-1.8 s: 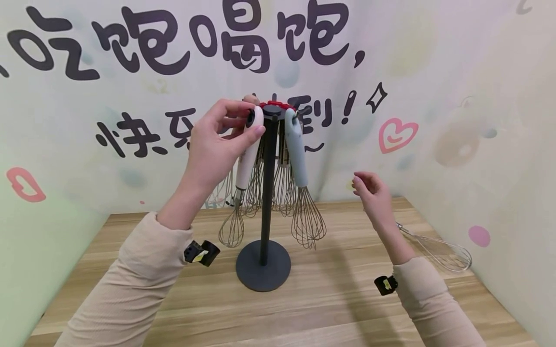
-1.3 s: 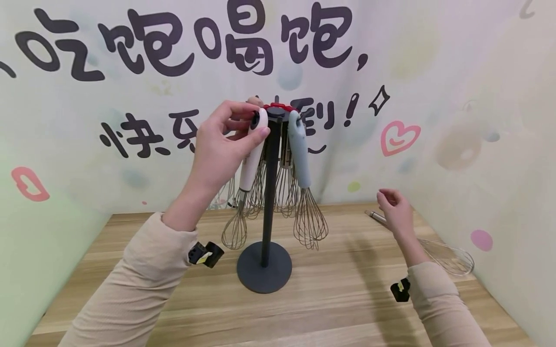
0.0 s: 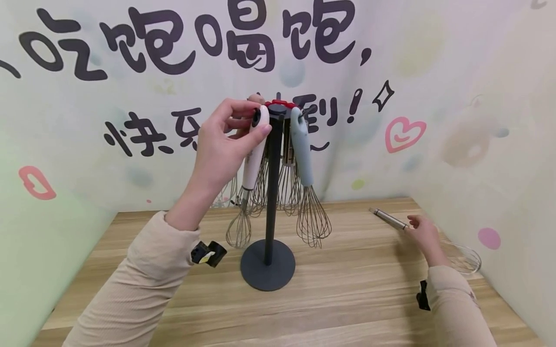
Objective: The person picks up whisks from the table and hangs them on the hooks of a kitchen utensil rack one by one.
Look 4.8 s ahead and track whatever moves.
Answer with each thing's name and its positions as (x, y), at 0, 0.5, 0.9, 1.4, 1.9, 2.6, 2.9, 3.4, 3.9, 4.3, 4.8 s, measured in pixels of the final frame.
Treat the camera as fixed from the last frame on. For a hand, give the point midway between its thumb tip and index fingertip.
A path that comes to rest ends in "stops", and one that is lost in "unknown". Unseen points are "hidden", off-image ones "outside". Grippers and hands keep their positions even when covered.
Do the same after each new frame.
stainless steel whisk: (414, 231) (416, 232) (416, 232) (415, 231) (412, 235) (407, 235) (405, 231) (394, 222) (388, 214) (382, 206) (370, 193)
right hand: (406, 223) (405, 227) (405, 228) (402, 229) (397, 232) (394, 232) (392, 226) (382, 214) (377, 205) (372, 195) (361, 180)

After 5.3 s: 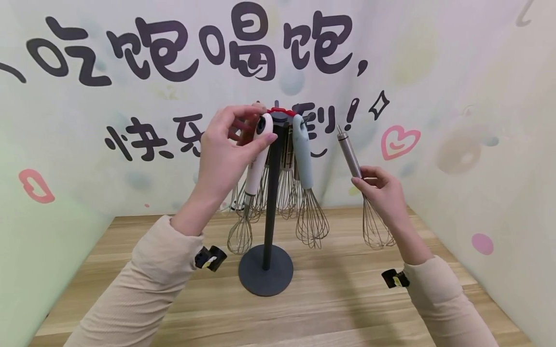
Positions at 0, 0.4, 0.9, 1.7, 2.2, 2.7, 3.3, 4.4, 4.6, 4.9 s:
stainless steel whisk: (361, 188) (360, 186) (353, 190) (332, 198) (328, 198) (324, 198) (317, 199) (300, 203) (298, 203) (274, 200)
right hand: (352, 174) (350, 172) (343, 176) (323, 186) (316, 187) (314, 187) (307, 190) (295, 193) stops

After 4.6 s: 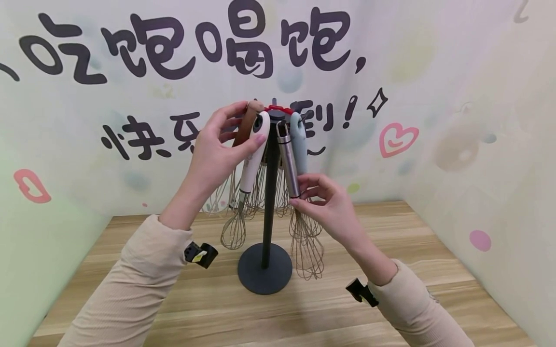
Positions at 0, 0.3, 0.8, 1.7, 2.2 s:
stainless steel whisk: (296, 201) (272, 199) stops
left hand: (255, 120) (255, 120) (253, 120) (248, 124) (228, 125)
right hand: (292, 192) (293, 192) (296, 191) (309, 182) (326, 173)

